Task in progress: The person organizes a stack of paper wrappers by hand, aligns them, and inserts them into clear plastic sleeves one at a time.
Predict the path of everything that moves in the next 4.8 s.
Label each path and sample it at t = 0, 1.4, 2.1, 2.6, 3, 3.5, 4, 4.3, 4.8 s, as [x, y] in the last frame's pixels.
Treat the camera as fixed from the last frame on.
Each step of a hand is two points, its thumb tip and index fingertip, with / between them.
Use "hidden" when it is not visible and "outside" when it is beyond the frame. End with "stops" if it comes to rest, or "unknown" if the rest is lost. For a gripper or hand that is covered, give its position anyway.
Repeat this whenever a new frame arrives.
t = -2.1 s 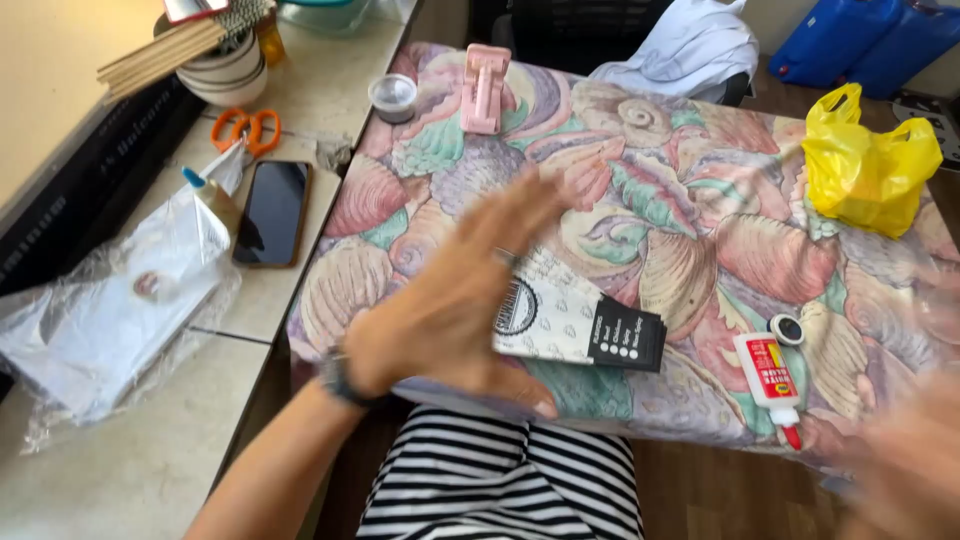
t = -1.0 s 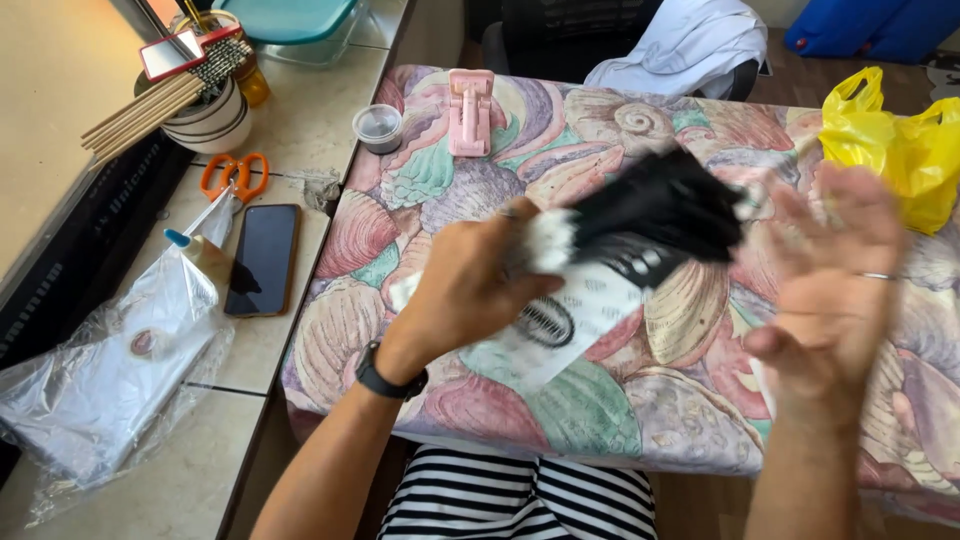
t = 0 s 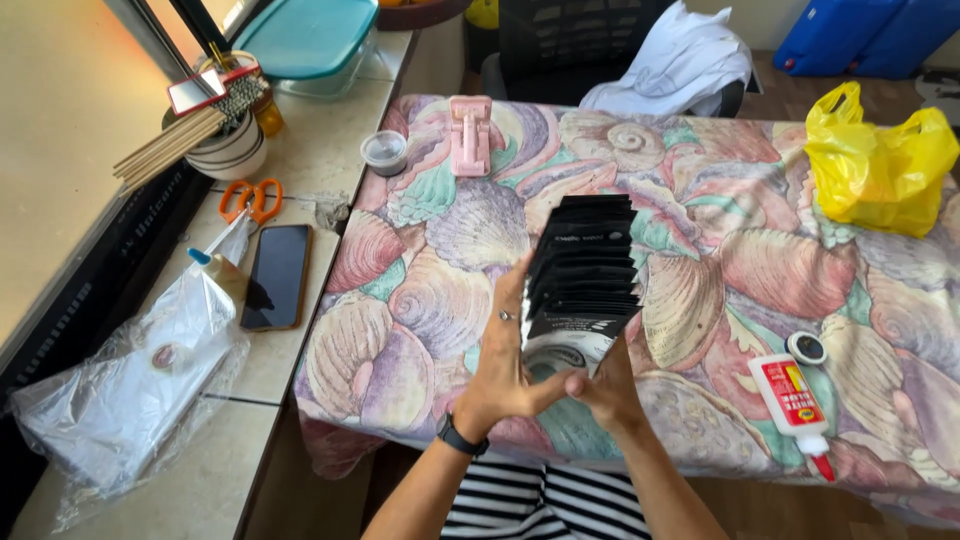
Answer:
left hand: [580, 368]/[523, 248] [582, 371]/[516, 249] [575, 375]/[512, 246] [573, 378]/[515, 248] [574, 380]/[517, 247] [578, 377]/[514, 250] [574, 380]/[517, 253] [572, 381]/[517, 254] [567, 384]/[513, 256]
right hand: [563, 389]/[585, 286] [671, 339]/[613, 254] [624, 375]/[596, 278] [609, 273]/[619, 289] [636, 303]/[586, 274] [620, 400]/[587, 208] [584, 215]/[588, 214] [593, 214]/[598, 210] [616, 244]/[588, 174]

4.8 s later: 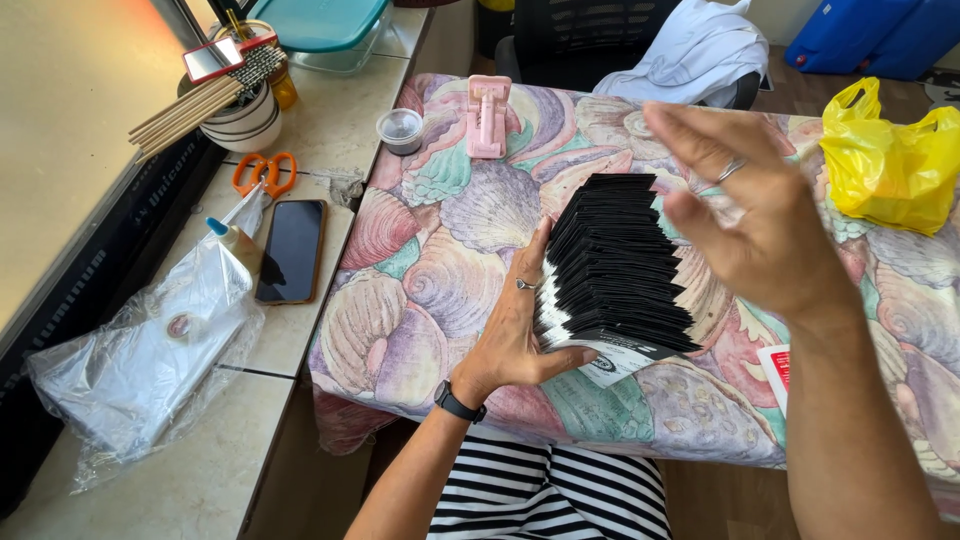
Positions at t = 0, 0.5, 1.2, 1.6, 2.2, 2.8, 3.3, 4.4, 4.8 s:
stack of black and white paper wrappers: [607, 285] [633, 269] [575, 273] [597, 281] [576, 308] [568, 282] [571, 279] [563, 325] [584, 351]
left hand: [593, 355]/[544, 223] [599, 349]/[551, 221] [542, 362]/[500, 253] [556, 361]/[521, 266] [550, 380]/[507, 264] [550, 351]/[512, 251] [542, 340]/[528, 286] [557, 361]/[541, 354] [588, 412]/[565, 361]
right hand: [664, 207]/[638, 135] [626, 384]/[619, 307] [540, 374]/[556, 303] [573, 350]/[561, 315] [545, 408]/[559, 330] [543, 351]/[553, 298] [541, 336]/[562, 295] [589, 366]/[592, 337] [585, 379]/[585, 350]

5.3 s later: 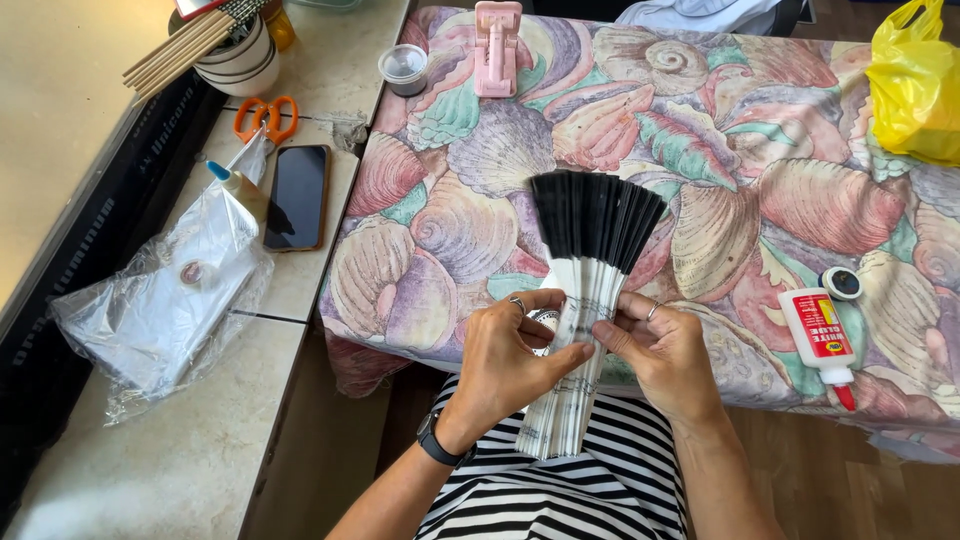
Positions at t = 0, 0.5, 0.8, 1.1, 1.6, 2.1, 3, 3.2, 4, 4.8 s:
stack of black and white paper wrappers: [582, 300] [575, 304] [573, 304] [571, 305] [572, 303] [644, 306] [599, 250] [597, 251] [598, 233] [607, 236]
left hand: [582, 349]/[557, 299] [578, 349]/[553, 306] [581, 352]/[551, 305] [577, 351]/[549, 305] [559, 334]/[549, 303] [512, 283]/[528, 259] [577, 319]/[544, 212] [583, 324]/[522, 200] [596, 307]/[531, 195] [598, 317]/[544, 200]
right hand: [590, 328]/[583, 303] [581, 332]/[581, 301] [580, 331]/[579, 302] [582, 329]/[577, 303] [576, 324]/[578, 301] [693, 303]/[693, 263] [546, 337]/[556, 260] [546, 329]/[563, 246] [568, 315]/[592, 242] [585, 340]/[600, 241]

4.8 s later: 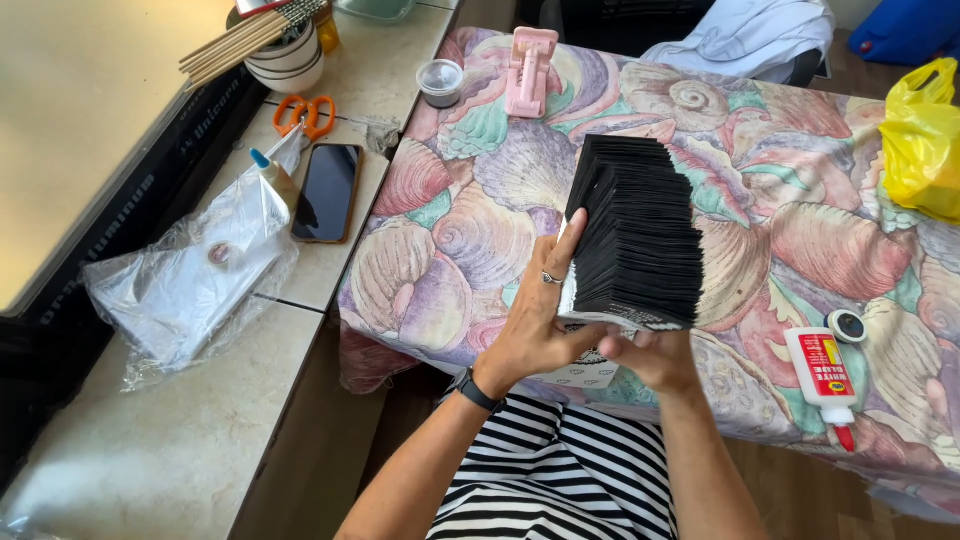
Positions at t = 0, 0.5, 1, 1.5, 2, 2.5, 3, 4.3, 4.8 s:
stack of black and white paper wrappers: [630, 252] [631, 254] [633, 257] [626, 299] [586, 307] [514, 270] [519, 275] [517, 271] [520, 278]
left hand: [614, 329]/[574, 212] [616, 329]/[578, 211] [617, 325]/[554, 201] [632, 326]/[617, 275] [547, 323]/[545, 300] [502, 251]/[517, 242] [496, 259]/[522, 233] [542, 306]/[521, 215] [543, 309]/[522, 218]
right hand: [600, 349]/[623, 256] [668, 365]/[748, 135] unknown

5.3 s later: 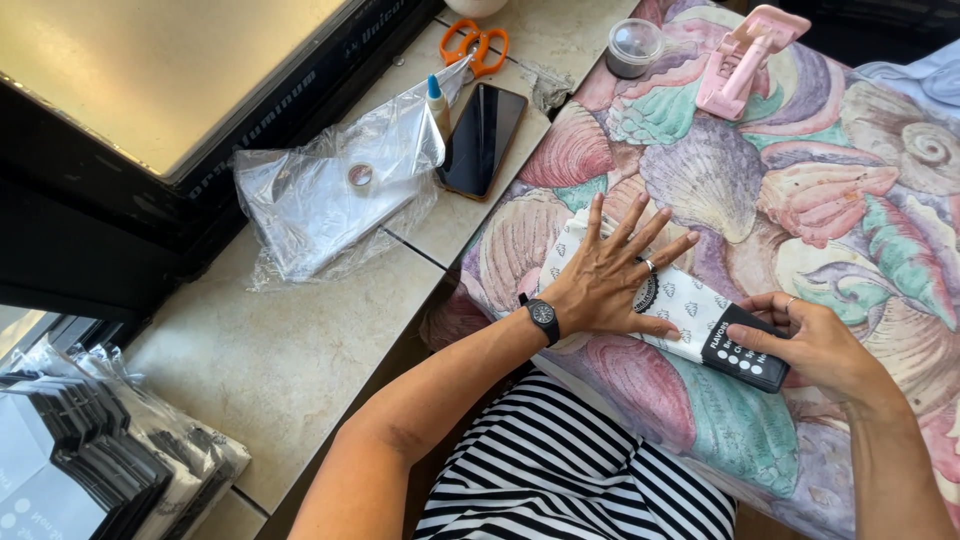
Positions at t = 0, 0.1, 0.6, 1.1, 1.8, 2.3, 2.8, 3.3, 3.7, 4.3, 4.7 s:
stack of black and white paper wrappers: [672, 303] [673, 305] [681, 311] outside [857, 278] [791, 289] [726, 320] stops
left hand: [677, 340]/[695, 237] [675, 341]/[696, 237] [673, 294]/[700, 191] [849, 294]/[804, 261] [755, 343]/[767, 258] [762, 321]/[751, 297] [569, 242]/[567, 204] [415, 175]/[397, 162] [353, 177]/[354, 162] [373, 171]/[375, 146] [377, 155]/[373, 157]
right hand: [732, 331]/[737, 319] [741, 338]/[742, 326] [762, 337]/[770, 314] [930, 329]/outside [720, 336]/[814, 277] [776, 317]/[797, 285] [723, 327]/[752, 318] [596, 189]/[600, 141] [431, 95]/[421, 100] [390, 101]/[399, 108] [417, 97]/[398, 79]

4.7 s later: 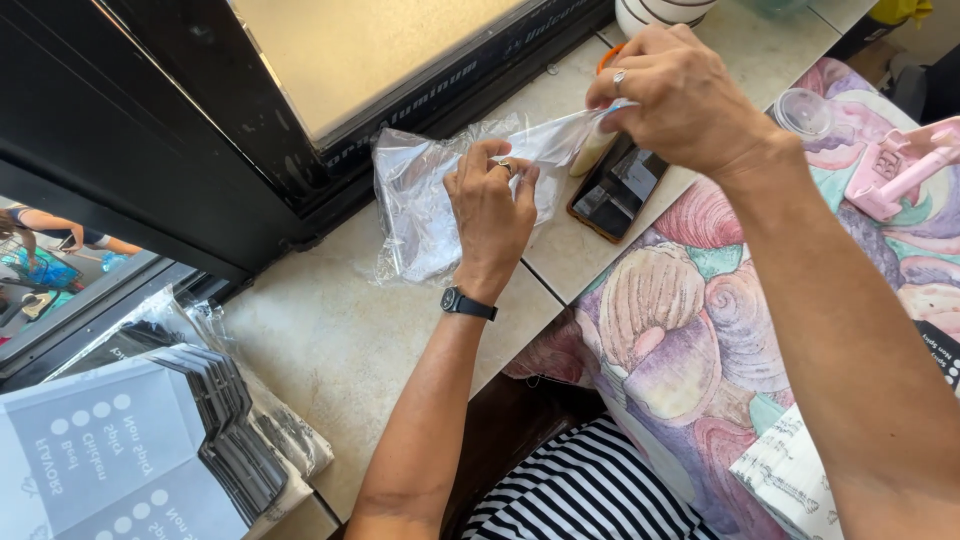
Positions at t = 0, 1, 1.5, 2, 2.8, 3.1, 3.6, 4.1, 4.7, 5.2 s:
stack of black and white paper wrappers: [795, 465] [795, 465] [795, 465] [795, 465] [795, 465] [795, 465] [795, 465] [795, 465] [795, 465] [931, 460]
single clear plastic sleeve: [562, 135] [554, 138] [647, 72] [714, 194] [825, 394] [849, 367] [865, 381] [941, 303] [746, 323] [756, 302]
left hand: [532, 173]/[527, 174] [535, 164]/[531, 162] [515, 185]/[514, 148] [760, 285]/[690, 151] [857, 242]/[821, 263] [813, 249]/[766, 299] [754, 299]/[760, 298] outside [819, 248]/[824, 245] [894, 433]/[855, 395]
right hand: [602, 126]/[593, 103] [592, 98]/[588, 95] [810, 24]/[818, 5] unknown

